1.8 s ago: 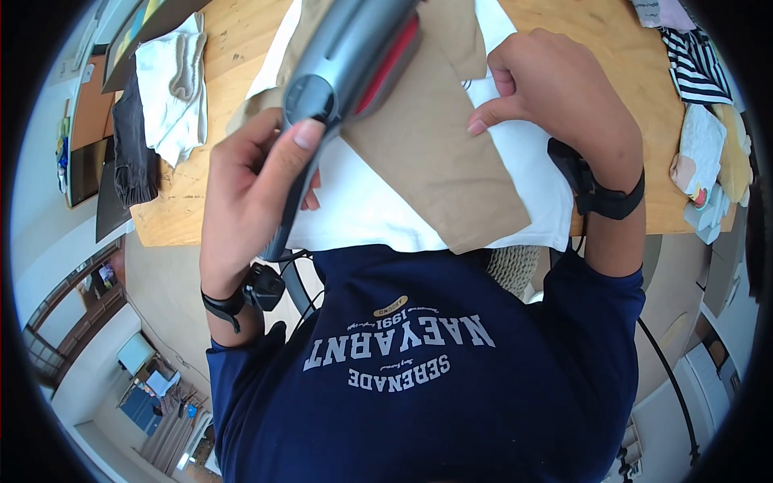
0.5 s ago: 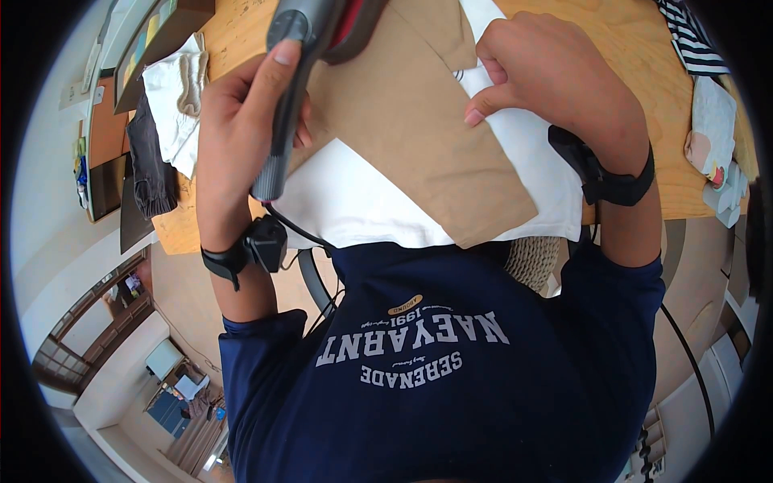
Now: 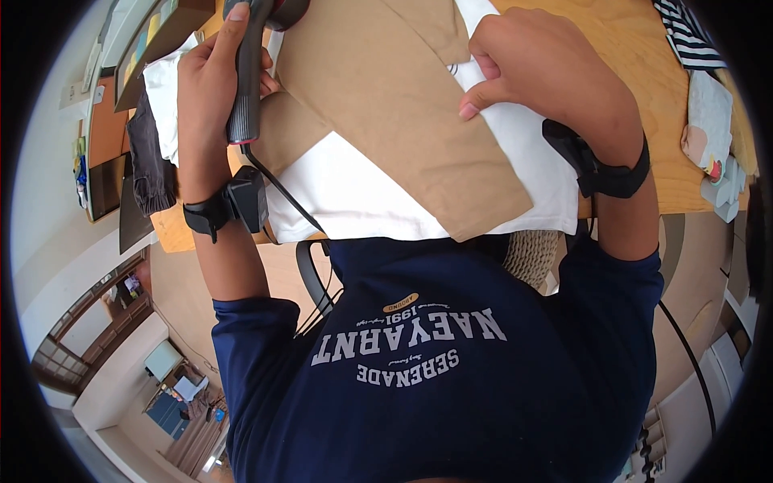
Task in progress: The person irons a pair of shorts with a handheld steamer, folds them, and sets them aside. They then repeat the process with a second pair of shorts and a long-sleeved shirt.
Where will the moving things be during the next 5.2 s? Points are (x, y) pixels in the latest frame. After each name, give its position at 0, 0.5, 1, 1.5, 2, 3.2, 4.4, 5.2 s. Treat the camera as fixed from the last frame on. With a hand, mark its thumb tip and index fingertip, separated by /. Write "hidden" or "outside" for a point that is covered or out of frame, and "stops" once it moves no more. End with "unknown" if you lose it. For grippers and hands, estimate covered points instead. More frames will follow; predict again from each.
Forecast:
gray and red handheld steamer: (251, 30) (247, 27) (248, 28) (250, 27) (254, 31) (286, 36) (412, 138) (484, 214)
left hand: (244, 9)/(260, 42) (235, 8)/(260, 32) (236, 10)/(259, 34) (236, 12)/(263, 31) (235, 15)/(262, 39) (257, 46)/(292, 75) (383, 203)/(379, 201) (435, 273)/(413, 250)
right hand: (479, 102)/(509, 75) (477, 107)/(510, 78) (474, 112)/(512, 83) (471, 106)/(517, 77) (470, 106)/(517, 78) (480, 110)/(515, 84) (503, 74)/(536, 45) (472, 91)/(506, 64)

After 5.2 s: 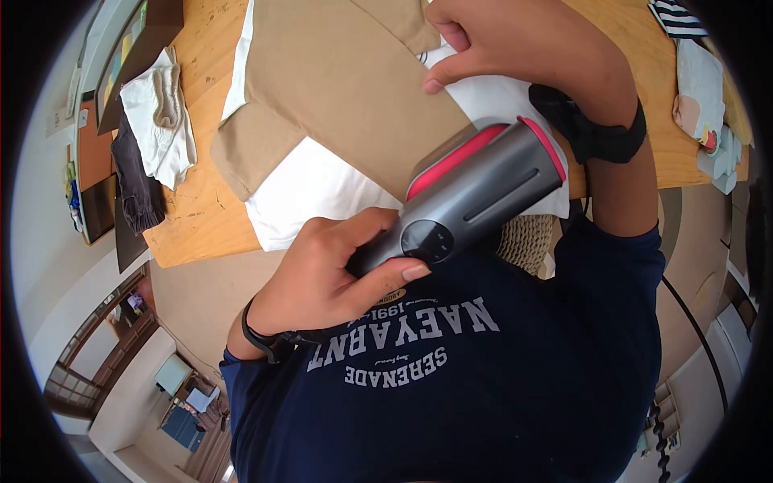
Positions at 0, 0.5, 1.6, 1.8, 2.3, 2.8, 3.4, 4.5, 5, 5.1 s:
gray and red handheld steamer: (465, 203) (465, 253) (397, 200) (444, 248) (259, 148) (204, 169) (192, 184) (166, 193) (369, 25) (480, 0)
left hand: (418, 269)/(394, 246) (398, 314)/(393, 259) (351, 268)/(341, 248) (394, 302)/(383, 264) (240, 207)/(269, 208) (194, 212)/(225, 212) (183, 223)/(214, 222) (159, 247)/(194, 232) (354, 121)/(372, 142) (457, 74)/(448, 109)

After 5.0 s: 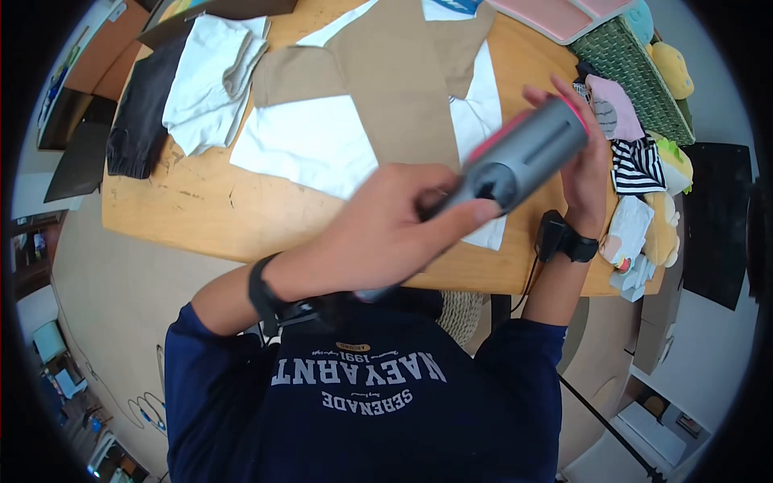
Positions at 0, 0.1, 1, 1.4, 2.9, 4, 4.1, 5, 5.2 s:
gray and red handheld steamer: (507, 169) (539, 173) (564, 195) (573, 197) (566, 198) (564, 201) (567, 199) stops
tan shirt sleeve: (308, 74) (308, 74) (308, 74) (308, 74) (314, 73) (362, 79) stops
left hand: (484, 213)/(460, 223) (524, 210)/(497, 220) (516, 224)/(503, 209) (275, 105)/(251, 101) (275, 85)/(256, 86) (362, 77)/(359, 53) (350, 78)/(349, 47) (331, 70)/(341, 61) (334, 67)/(339, 61)
right hand: (591, 117)/(552, 78) (628, 124)/(575, 82) (608, 124)/(597, 146) (618, 132)/(609, 151) (612, 132)/(604, 146) stops

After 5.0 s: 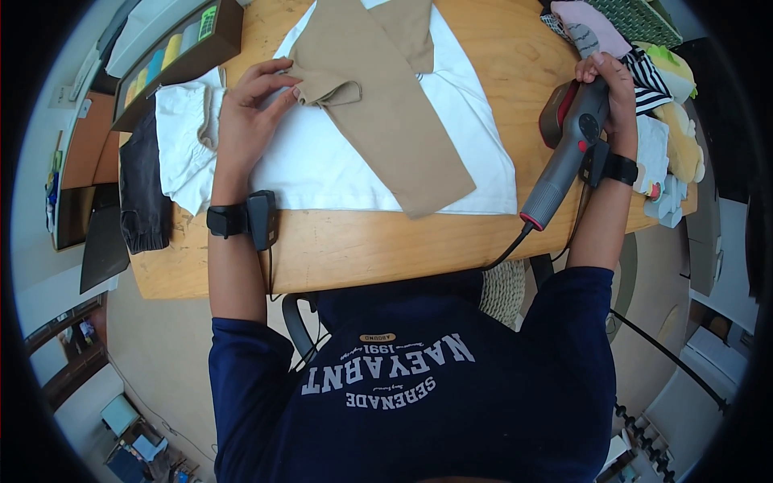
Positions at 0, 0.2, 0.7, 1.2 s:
tan shirt sleeve: (324, 87) (322, 89) (305, 81) (336, 67)
left hand: (293, 93)/(298, 80) (294, 89)/(297, 81) (272, 76)/(272, 67) (309, 74)/(303, 43)

